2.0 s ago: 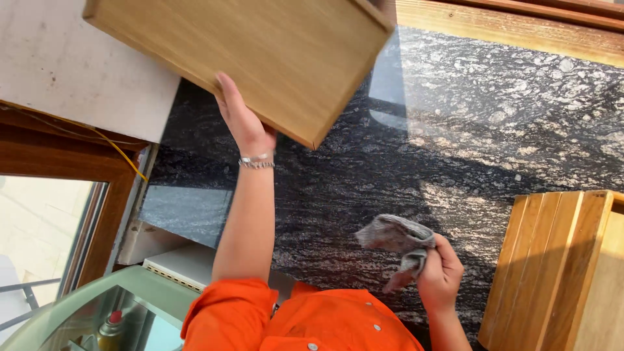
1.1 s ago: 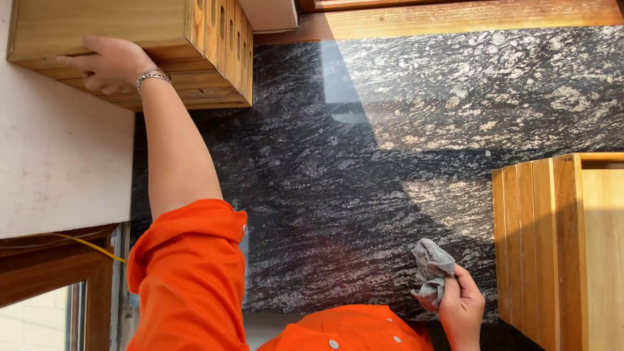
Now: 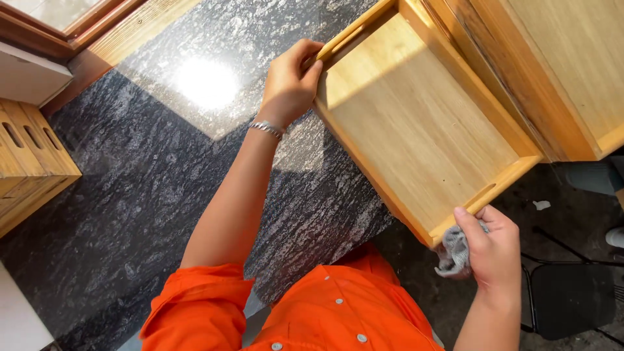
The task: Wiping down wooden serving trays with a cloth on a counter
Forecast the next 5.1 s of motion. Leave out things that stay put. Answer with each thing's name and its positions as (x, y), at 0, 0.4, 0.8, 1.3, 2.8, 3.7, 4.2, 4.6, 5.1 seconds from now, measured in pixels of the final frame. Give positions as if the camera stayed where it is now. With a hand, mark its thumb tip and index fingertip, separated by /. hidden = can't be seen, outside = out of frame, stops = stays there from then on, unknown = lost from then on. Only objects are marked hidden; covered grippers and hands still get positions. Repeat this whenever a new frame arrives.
wooden serving tray: (421, 122) (238, 208) (223, 189) (215, 182) (250, 240) (236, 276) (232, 277) (244, 228) (256, 186)
gray cloth: (455, 252) (328, 258) (291, 219) (277, 224) (312, 272) (294, 298) (293, 288) (267, 221) (276, 147)
left hand: (317, 63)/(327, 52) (153, 220)/(158, 212) (162, 239)/(156, 233) (154, 238)/(169, 225) (226, 324)/(240, 316) outside/(240, 341) outside/(229, 342) (231, 304)/(216, 286) (218, 251)/(197, 243)
right hand: (459, 209)/(457, 222) (311, 241)/(330, 243) (280, 189)/(288, 194) (264, 215)/(271, 202) (299, 264)/(299, 252) (276, 294)/(275, 283) (278, 284)/(274, 273) (271, 206)/(270, 198) (276, 176)/(265, 154)

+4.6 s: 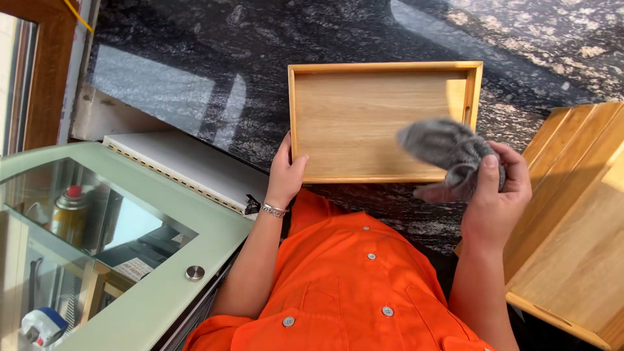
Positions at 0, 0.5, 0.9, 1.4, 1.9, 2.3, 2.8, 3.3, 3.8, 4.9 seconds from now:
wooden serving tray: (382, 123) (432, 106) (429, 97) (421, 90) (428, 99) (427, 97) (425, 96) (422, 95) stops
gray cloth: (453, 158) (500, 105) (390, 54) (413, 58) (376, 83) (438, 125) (479, 126) (468, 133) (444, 113) (437, 140)
left hand: (301, 157)/(303, 128) (339, 108)/(333, 79) (342, 77)/(339, 50) (337, 71)/(334, 47) (336, 68)/(339, 49) (345, 68)/(342, 47) stops
right hand: (491, 157)/(490, 148) (455, 122)/(483, 97) (359, 61)/(363, 38) (384, 73)/(392, 52) (365, 112)/(362, 99) (420, 138)/(426, 125) (476, 134)/(483, 124) (459, 141)/(462, 132) (435, 122)/(441, 115) (471, 141)/(470, 149)

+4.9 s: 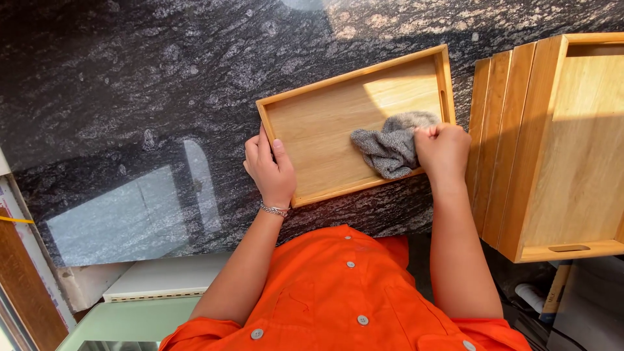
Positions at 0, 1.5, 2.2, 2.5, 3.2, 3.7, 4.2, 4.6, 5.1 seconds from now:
gray cloth: (393, 145) (392, 138) (389, 136) (392, 137) (391, 137) (391, 139) (359, 115) (373, 121) (372, 115)
right hand: (422, 133)/(425, 140) (423, 132)/(419, 142) (421, 125)/(419, 137) (429, 132)/(428, 144) (428, 133)/(426, 143) (418, 130)/(420, 143) (362, 114)/(358, 91) (378, 99)/(370, 88) (352, 127)/(370, 96)

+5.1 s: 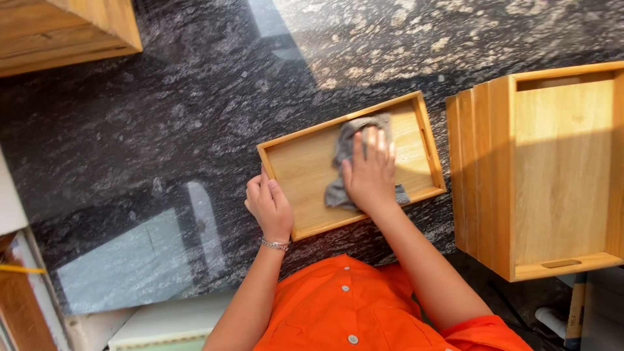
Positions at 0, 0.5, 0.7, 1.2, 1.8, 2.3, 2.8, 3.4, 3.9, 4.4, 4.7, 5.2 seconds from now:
wooden serving tray: (353, 164) (357, 164) (358, 163) (359, 161) (356, 160) (353, 192) (368, 219) (337, 225) (314, 209) (376, 230) (329, 283) (377, 242)
gray cloth: (359, 151) (344, 164) (395, 152) (386, 170) (387, 151) (275, 161) (327, 242) (428, 200) (489, 144) (612, 167) (365, 284) (348, 274)
left hand: (271, 182)/(264, 164) (276, 180)/(262, 161) (279, 180)/(263, 161) (281, 180)/(265, 161) (281, 183)/(264, 161) (254, 203)/(238, 181) (262, 260)/(253, 238) (225, 287)/(202, 304) (205, 261)/(180, 293) (216, 274)/(143, 231) (309, 263)/(314, 229) (287, 269)/(296, 231)
right hand: (342, 162)/(356, 135) (341, 177)/(340, 154) (402, 157)/(399, 137) (364, 192)/(367, 162) (369, 138)/(364, 129) (310, 167)/(292, 150) (391, 231)/(352, 214) (447, 181)/(446, 161) (482, 156)/(471, 152) (621, 178)/(606, 224) (405, 282)/(417, 222) (398, 303)/(357, 204)

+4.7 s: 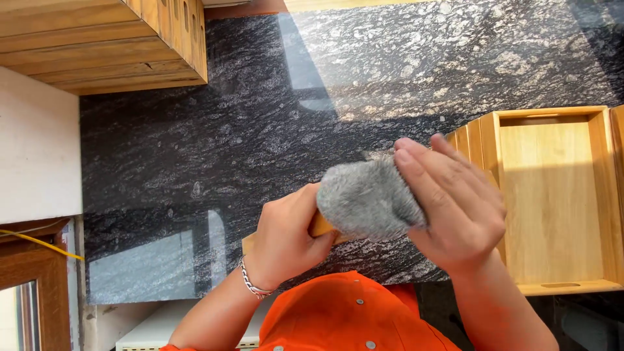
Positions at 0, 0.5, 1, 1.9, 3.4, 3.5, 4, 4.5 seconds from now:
wooden serving tray: (341, 222) (379, 212) (324, 175) (236, 116) (356, 161) (360, 157) (363, 146) (367, 180)
gray cloth: (366, 198) (355, 191) (445, 122) (420, 147) (377, 257) (368, 244) (358, 209) (350, 194)
left hand: (325, 227)/(331, 197) (307, 233)/(317, 199) (263, 197)/(253, 222) (194, 182)/(194, 161) (322, 189)/(320, 159) (332, 201)/(328, 167) (325, 175)/(325, 167) (320, 191)/(328, 184)
right hand: (391, 193)/(398, 155) (386, 202)/(362, 151) (421, 161)/(428, 145) (401, 182)/(393, 174) (359, 277)/(353, 253) (361, 263)/(346, 223) (321, 210)/(337, 179) (320, 173)/(336, 156)

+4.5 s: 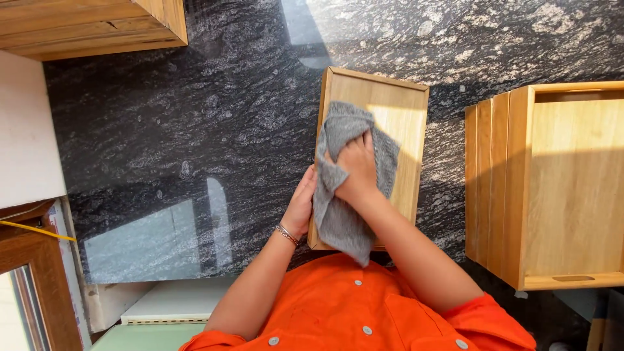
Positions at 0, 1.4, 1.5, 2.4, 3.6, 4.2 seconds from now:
wooden serving tray: (371, 161) (368, 155) (367, 155) (368, 149) (362, 155) outside
gray cloth: (351, 175) (388, 186) (381, 171) (372, 126) (393, 142) (460, 203)
left hand: (318, 172)/(327, 164) (316, 174)/(325, 172) (313, 175)/(321, 171) (329, 174)/(335, 175) (327, 174)/(323, 173) outside
right hand: (318, 153)/(336, 132) (377, 173)/(399, 158) (360, 133)/(384, 140) (354, 93)/(388, 75) (413, 122)/(413, 113) (492, 199)/(497, 187)

